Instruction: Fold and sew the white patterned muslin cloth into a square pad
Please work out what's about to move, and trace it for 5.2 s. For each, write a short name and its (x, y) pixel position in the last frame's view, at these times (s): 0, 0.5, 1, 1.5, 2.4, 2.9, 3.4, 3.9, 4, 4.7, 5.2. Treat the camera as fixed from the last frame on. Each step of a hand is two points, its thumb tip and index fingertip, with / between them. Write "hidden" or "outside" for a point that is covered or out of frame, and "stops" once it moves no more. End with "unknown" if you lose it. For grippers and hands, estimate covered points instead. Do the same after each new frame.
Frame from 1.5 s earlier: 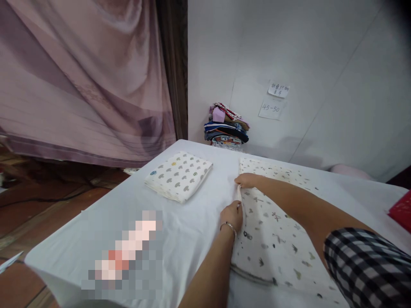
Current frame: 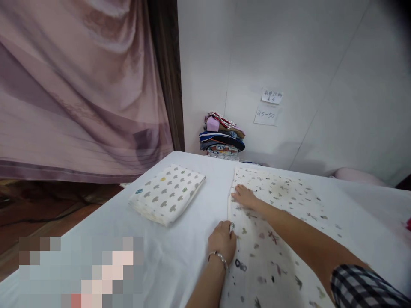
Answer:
white patterned muslin cloth: (277, 229) (278, 224) (276, 218) (279, 225) (293, 233) (309, 245) (309, 244) (310, 247) (311, 249) (326, 269) (318, 260)
left hand: (231, 233)/(232, 227) (230, 235)/(232, 227) (229, 234)/(230, 226) (229, 233)/(231, 226) (231, 244)/(228, 233) (225, 307)/(225, 287) outside/(232, 300) outside/(229, 295) outside/(227, 296) outside outside
right hand: (233, 194)/(234, 190) (239, 177)/(240, 173) (231, 174)/(233, 170) (233, 190)/(234, 183) (303, 288)/(293, 258) outside outside outside outside outside outside

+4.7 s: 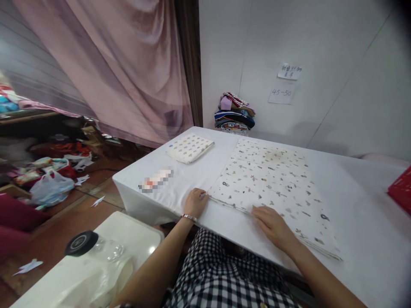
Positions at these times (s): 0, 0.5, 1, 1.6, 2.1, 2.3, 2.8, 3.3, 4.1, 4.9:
right hand: (257, 219)/(250, 215) (213, 197)/(214, 200) (211, 194)/(211, 198) (213, 193)/(213, 197) (212, 192)/(212, 198) (213, 190)/(213, 195) (210, 196)/(212, 198) (211, 193)/(213, 197) (214, 190)/(213, 195) (211, 193)/(212, 196)

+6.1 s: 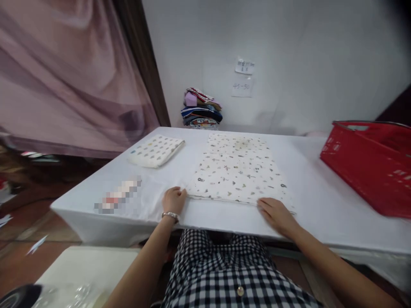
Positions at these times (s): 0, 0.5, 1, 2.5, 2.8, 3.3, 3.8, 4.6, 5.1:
white patterned muslin cloth: (240, 163) (232, 165) (231, 166) (236, 163) (235, 163) (236, 167) (238, 167) (239, 170) (238, 172)
right hand: (261, 210)/(255, 204) (309, 214)/(304, 210) (292, 210)/(289, 206) (269, 206)/(265, 203) (268, 204)/(265, 203) (274, 209)/(264, 203) (279, 208)/(267, 201) (270, 212)/(259, 204) unknown

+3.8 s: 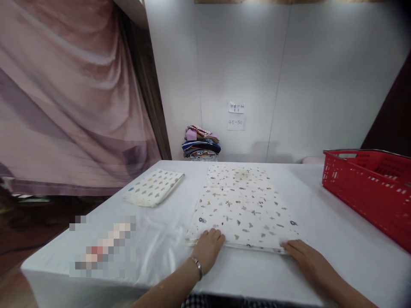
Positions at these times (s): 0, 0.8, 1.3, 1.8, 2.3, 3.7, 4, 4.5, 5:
left hand: (216, 245)/(224, 244) (216, 253)/(225, 245) (208, 214)/(209, 206) (212, 205)/(207, 198) stops
right hand: (296, 256)/(280, 246) (287, 261)/(272, 250) unknown

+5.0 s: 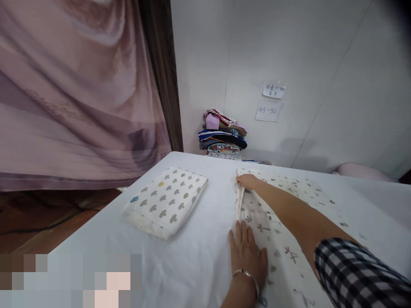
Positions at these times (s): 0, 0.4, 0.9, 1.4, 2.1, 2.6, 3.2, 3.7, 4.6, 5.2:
right hand: (242, 183)/(238, 184) (241, 182)/(239, 183) (238, 179)/(240, 178) (236, 179)/(238, 175) (242, 174)/(241, 174) (241, 175)/(237, 174) (241, 174)/(239, 175) (240, 173)/(239, 170) (241, 171)/(240, 166) (236, 169)/(238, 169)

